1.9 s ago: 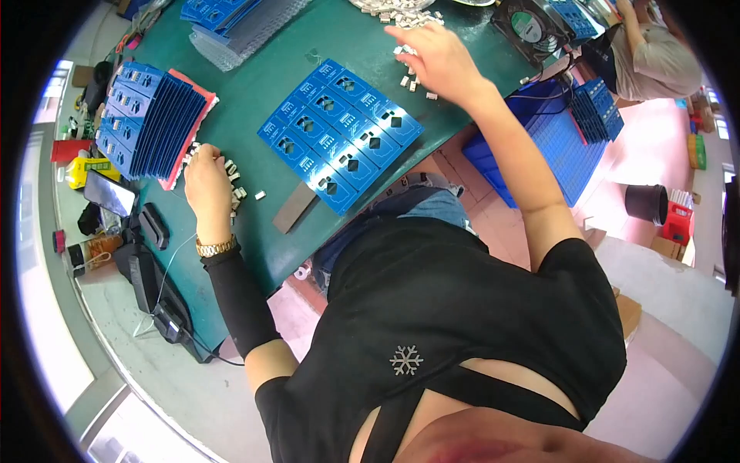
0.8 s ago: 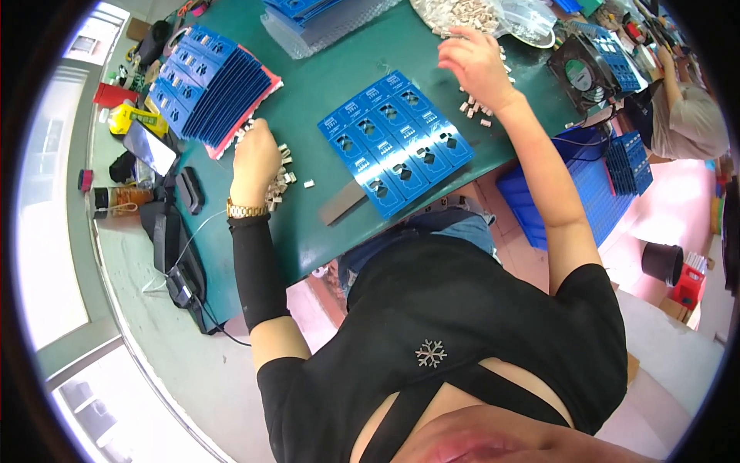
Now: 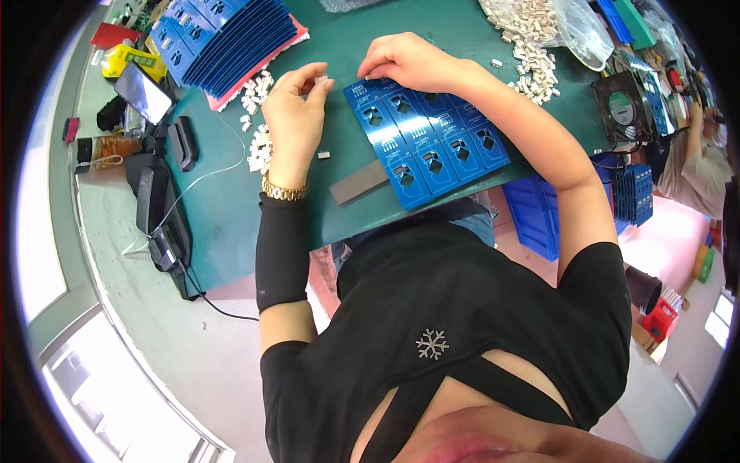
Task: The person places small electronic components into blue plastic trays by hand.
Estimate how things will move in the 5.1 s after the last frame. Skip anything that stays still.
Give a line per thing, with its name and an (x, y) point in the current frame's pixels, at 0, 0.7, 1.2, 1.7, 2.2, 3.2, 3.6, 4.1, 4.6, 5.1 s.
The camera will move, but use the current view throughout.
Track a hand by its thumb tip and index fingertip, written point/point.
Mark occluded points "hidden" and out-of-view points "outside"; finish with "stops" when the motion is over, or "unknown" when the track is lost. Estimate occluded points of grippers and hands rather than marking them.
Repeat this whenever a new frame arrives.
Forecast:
small white connector: (323, 80) (315, 81) hidden hidden hidden (370, 61) (374, 64) (377, 66) (375, 67) (380, 77)
left hand: (329, 82)/(324, 70) (314, 81)/(313, 70) (321, 85)/(314, 77) (313, 76)/(310, 67) (283, 76)/(284, 65) (367, 65)/(366, 58) (368, 64)/(364, 60) (371, 68)/(367, 63) (369, 67)/(367, 64) (374, 76)/(371, 71)
right hand: (370, 75)/(361, 73) (355, 82)/(349, 81) (357, 81)/(350, 80) (357, 83)/(352, 80) (367, 82)/(354, 69) (406, 58)/(400, 56) (403, 60)/(396, 59) (402, 60)/(396, 58) (401, 66)/(395, 60) (402, 76)/(403, 72)

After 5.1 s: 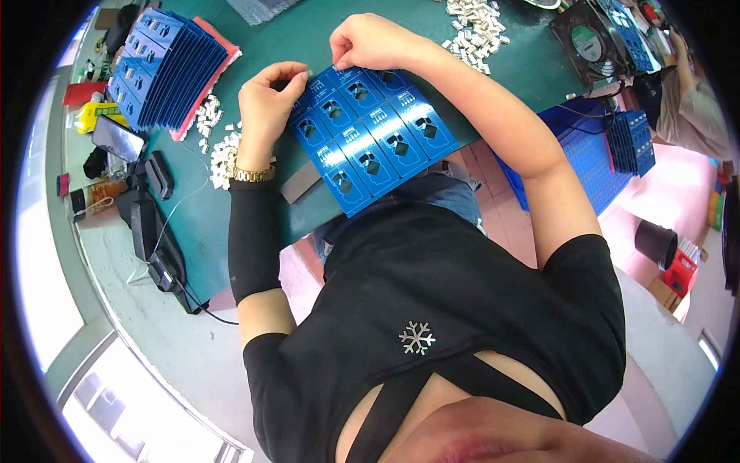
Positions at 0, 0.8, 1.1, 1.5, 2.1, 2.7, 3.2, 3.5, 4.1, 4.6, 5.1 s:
left hand: (305, 73)/(304, 69) (308, 86)/(305, 82) (309, 86)/(305, 79) (307, 87)/(305, 82) (272, 105)/(308, 86) (277, 102)/(309, 81) (269, 130)/(280, 107) (272, 165)/(273, 149) (261, 123)/(258, 119) (264, 118)/(263, 109) (262, 115)/(259, 107)
right hand: (337, 65)/(338, 61) (450, 37)/(449, 30) (449, 39)/(445, 34) (449, 39)/(442, 35) (447, 50)/(445, 44) (356, 36)/(350, 30) (364, 45)/(360, 43) (363, 46)/(359, 44) (363, 49)/(357, 46) (364, 50)/(357, 49) (364, 43)/(359, 45)

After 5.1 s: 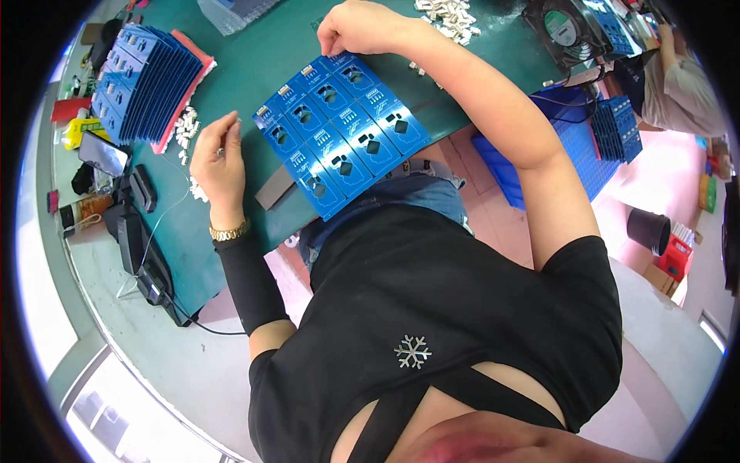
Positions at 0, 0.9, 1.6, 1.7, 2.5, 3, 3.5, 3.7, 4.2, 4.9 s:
blue circuit board panel: (340, 132) (324, 126) (306, 111) stops
small white connector: (331, 54) (295, 38) stops
small white connector: hidden hidden hidden (236, 127) (243, 131) (244, 132) (249, 135) (248, 135) (249, 135) (267, 126)
left hand: (236, 123)/(233, 116) (224, 127)/(223, 117) (222, 133)/(219, 128) (230, 131)/(228, 125) (241, 133)/(235, 127) (240, 137)/(232, 136) (246, 140)/(239, 141) (244, 140)/(238, 140) (245, 141)/(238, 140) (263, 133)/(258, 129)
right hand: (333, 46)/(329, 48) (379, 172)/(342, 146) (425, 18)/(433, 10) (424, 19)/(432, 13) (286, 98)/(282, 96) (288, 105)/(285, 105) (291, 104)/(287, 105) (289, 105)/(284, 104) (290, 102)/(286, 101) (408, 65)/(405, 56)

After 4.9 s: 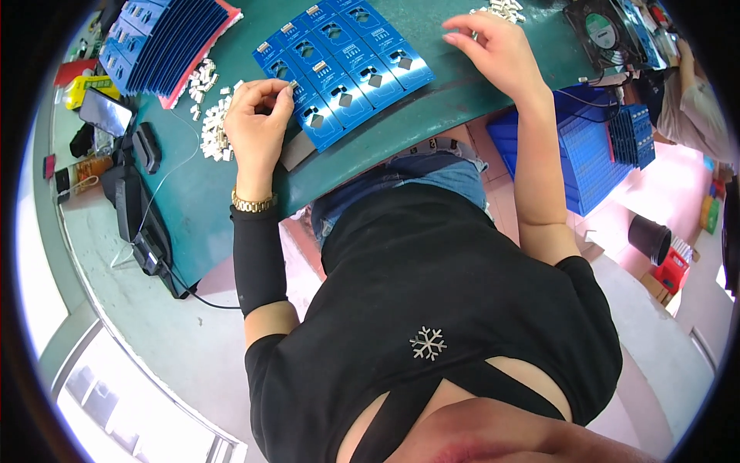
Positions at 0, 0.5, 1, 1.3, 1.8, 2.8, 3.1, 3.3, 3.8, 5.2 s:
left hand: (289, 90)/(284, 85) (285, 89)/(283, 84) (287, 90)/(285, 86) (289, 92)/(285, 93) (285, 90)/(283, 88) (282, 96)/(285, 92) (271, 110)/(290, 92) (271, 115)/(289, 91) (235, 95)/(238, 79) (248, 101)/(239, 98)
right hand: (453, 38)/(450, 30) (466, 52)/(466, 45) (475, 47)/(474, 43) (473, 35)/(471, 29) (461, 46)/(464, 35) (364, 40)/(359, 36) (349, 45)/(344, 43) stops

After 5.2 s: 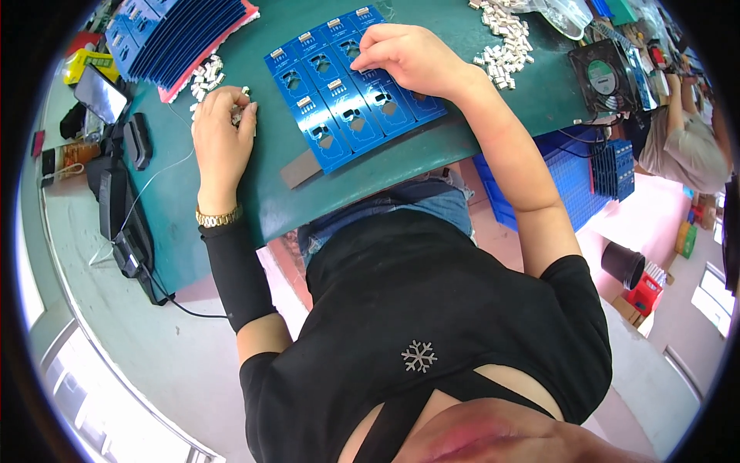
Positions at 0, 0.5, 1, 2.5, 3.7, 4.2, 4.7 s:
left hand: (252, 107)/(243, 102) (246, 101)/(238, 98) (245, 89)/(240, 86) (373, 38)/(379, 28) (305, 34)/(293, 33) (261, 96)/(279, 75) (264, 106)/(283, 87)
right hand: (367, 65)/(356, 66) (366, 68)/(357, 68) (361, 67)/(357, 65) (446, 55)/(446, 49) (384, 44)/(377, 42) (391, 56)/(386, 55) (393, 57)/(387, 56)

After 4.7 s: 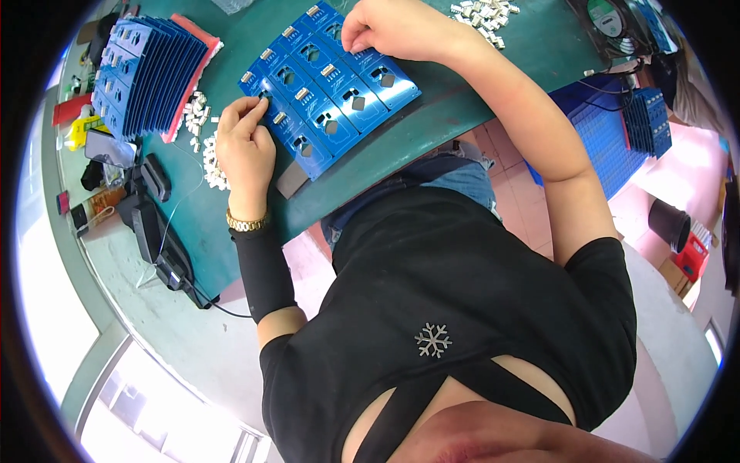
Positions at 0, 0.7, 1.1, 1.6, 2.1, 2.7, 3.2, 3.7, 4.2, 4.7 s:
blue circuit board panel: (327, 88) (327, 87) (329, 50) (103, 60) (103, 76) (105, 75) stops
blue circuit board panel: hidden hidden hidden outside outside outside outside outside outside (332, 82)
left hand: (253, 124)/(265, 102) (265, 118)/(268, 96) (231, 118)/(233, 102) (252, 116)/(240, 101) (256, 114)/(244, 98) (252, 116)/(243, 98) (253, 118)/(243, 100) (260, 138)/(250, 114) (258, 136)/(251, 118) (249, 136)/(246, 132)
right hand: (360, 44)/(355, 45) (406, 94)/(407, 77) (435, 50)/(422, 38) outside (148, 9)/(149, 10) (155, 14)/(159, 14) outside (435, 3)/outside outside (421, 124)/(390, 113)

